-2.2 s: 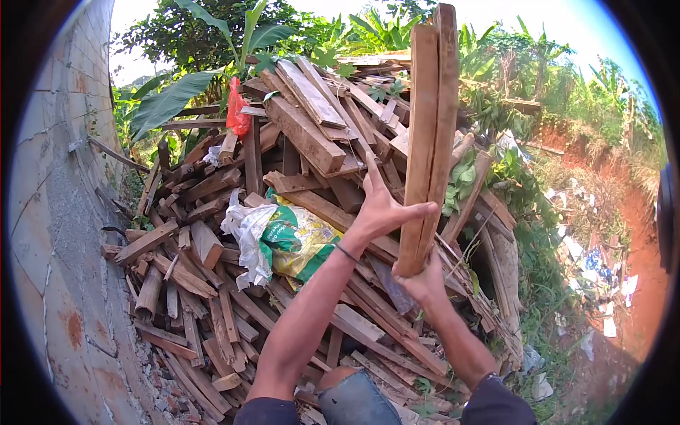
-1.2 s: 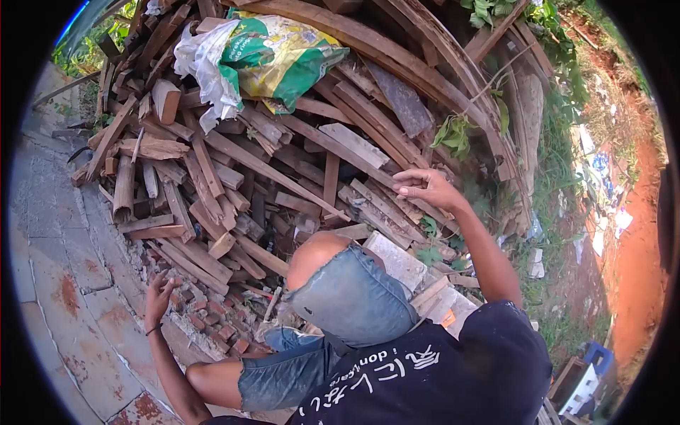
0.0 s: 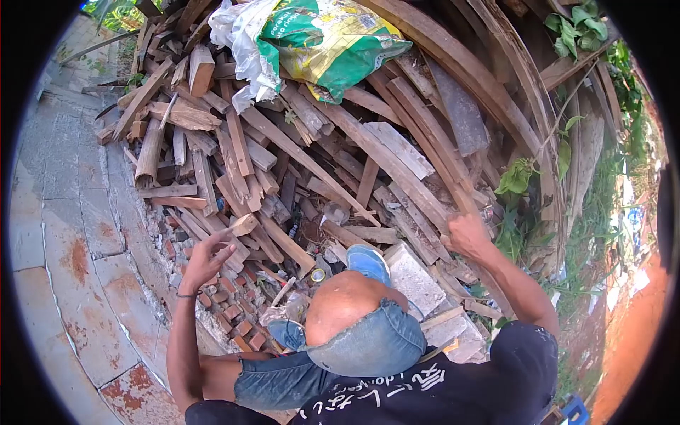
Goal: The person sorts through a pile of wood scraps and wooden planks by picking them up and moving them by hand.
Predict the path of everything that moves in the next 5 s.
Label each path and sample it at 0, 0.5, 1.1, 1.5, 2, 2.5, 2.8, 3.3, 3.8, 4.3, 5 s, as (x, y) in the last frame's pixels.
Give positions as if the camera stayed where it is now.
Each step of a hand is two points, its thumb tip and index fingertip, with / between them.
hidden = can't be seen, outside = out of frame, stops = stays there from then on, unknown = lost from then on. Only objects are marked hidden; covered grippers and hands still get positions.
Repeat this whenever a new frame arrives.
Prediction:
long grey-brown wooden beam: (414, 188) (356, 218) (329, 214) (355, 217) (351, 204) (356, 210) (376, 206) (364, 212) (350, 221) (371, 215) (374, 214)
left hand: (235, 247)/(231, 231) (379, 151)/(385, 159) (380, 173)/(386, 177) (382, 173)/(388, 176) (383, 179)/(389, 169) (390, 174)/(393, 169) (391, 158)/(380, 171) (379, 177)/(390, 180) (377, 186)/(376, 189) (393, 180)/(390, 184) (412, 223)/(414, 217)
right hand: (444, 235)/(457, 228) (418, 267)/(439, 254) (427, 272)/(443, 240) (446, 297)/(449, 288) (444, 300)/(454, 291) (441, 302)/(440, 291) (471, 296)/(462, 286) (444, 300)/(436, 289) (419, 309)/(414, 297) (432, 303)/(432, 290) (467, 320)/(480, 303)

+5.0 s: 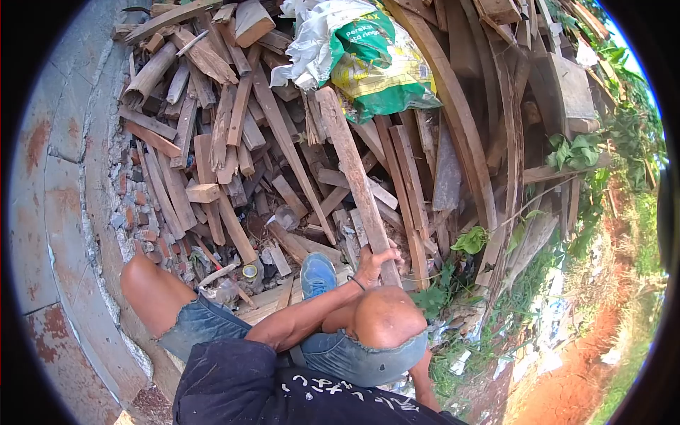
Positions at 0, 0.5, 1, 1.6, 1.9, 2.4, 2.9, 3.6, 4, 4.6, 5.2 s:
long grey-brown wooden beam: (374, 228) (356, 144) (444, 125) hidden hidden hidden hidden hidden hidden hidden hidden
pair of reddish planks, one long and one short: (406, 191) (406, 191) (406, 191) (406, 191) (406, 191) (406, 191) (408, 182) (415, 251) (390, 250) (345, 220) (228, 164)
left hand: (395, 247)/(394, 244) (363, 38)/(366, 47) (617, 107)/(588, 91) unknown
right hand: (400, 347)/(414, 335) (448, 305)/(449, 309) (396, 314)/(388, 311) (660, 218)/(643, 177) unknown

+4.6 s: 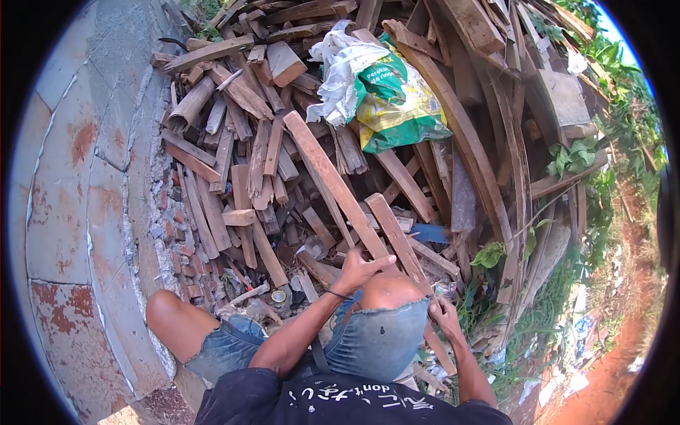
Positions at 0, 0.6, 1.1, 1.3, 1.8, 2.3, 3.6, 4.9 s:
pair of reddish planks, one long and one short: (374, 232) (220, 199) hidden hidden hidden hidden hidden hidden
light tan wooden plank: (404, 183) (404, 183) (404, 183) (404, 183) (404, 183) (404, 183) (401, 241) (351, 45)
left hand: (392, 258)/(384, 248) (260, 173)/(261, 168) (488, 186)/(470, 163) (543, 217)/(523, 186) (621, 164)/(589, 79) (234, 187)/(233, 190) (206, 221)/(202, 209) (153, 204)/(154, 190)
right hand: (428, 309)/(431, 303) (453, 245)/(460, 240) (444, 312)/(429, 310) (433, 319)/(424, 315) (638, 213)/(615, 172) (538, 170)/(543, 154) (414, 296)/(419, 284) (406, 35)/(352, 53)

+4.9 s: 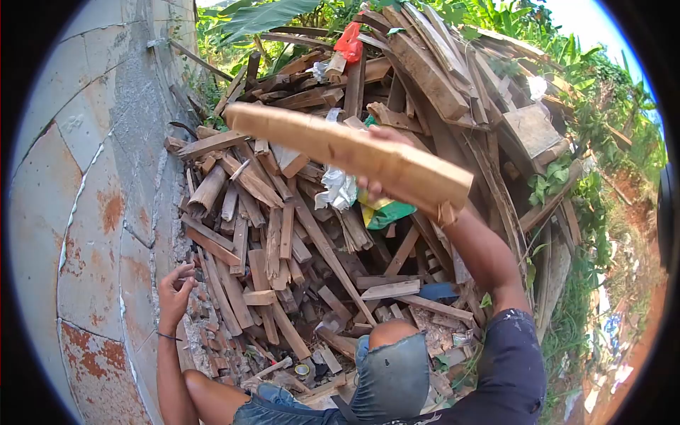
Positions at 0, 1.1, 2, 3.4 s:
short weathered flat plank: (436, 306) (441, 302) (426, 334) (355, 261)
left hand: (191, 280)/(191, 268) (189, 294)/(186, 288) (196, 296)/(192, 290) (357, 273)/(346, 261)
right hand: (387, 139)/(351, 157) (437, 322)/(442, 310) (425, 335)/(425, 340) (511, 251)/(524, 237)

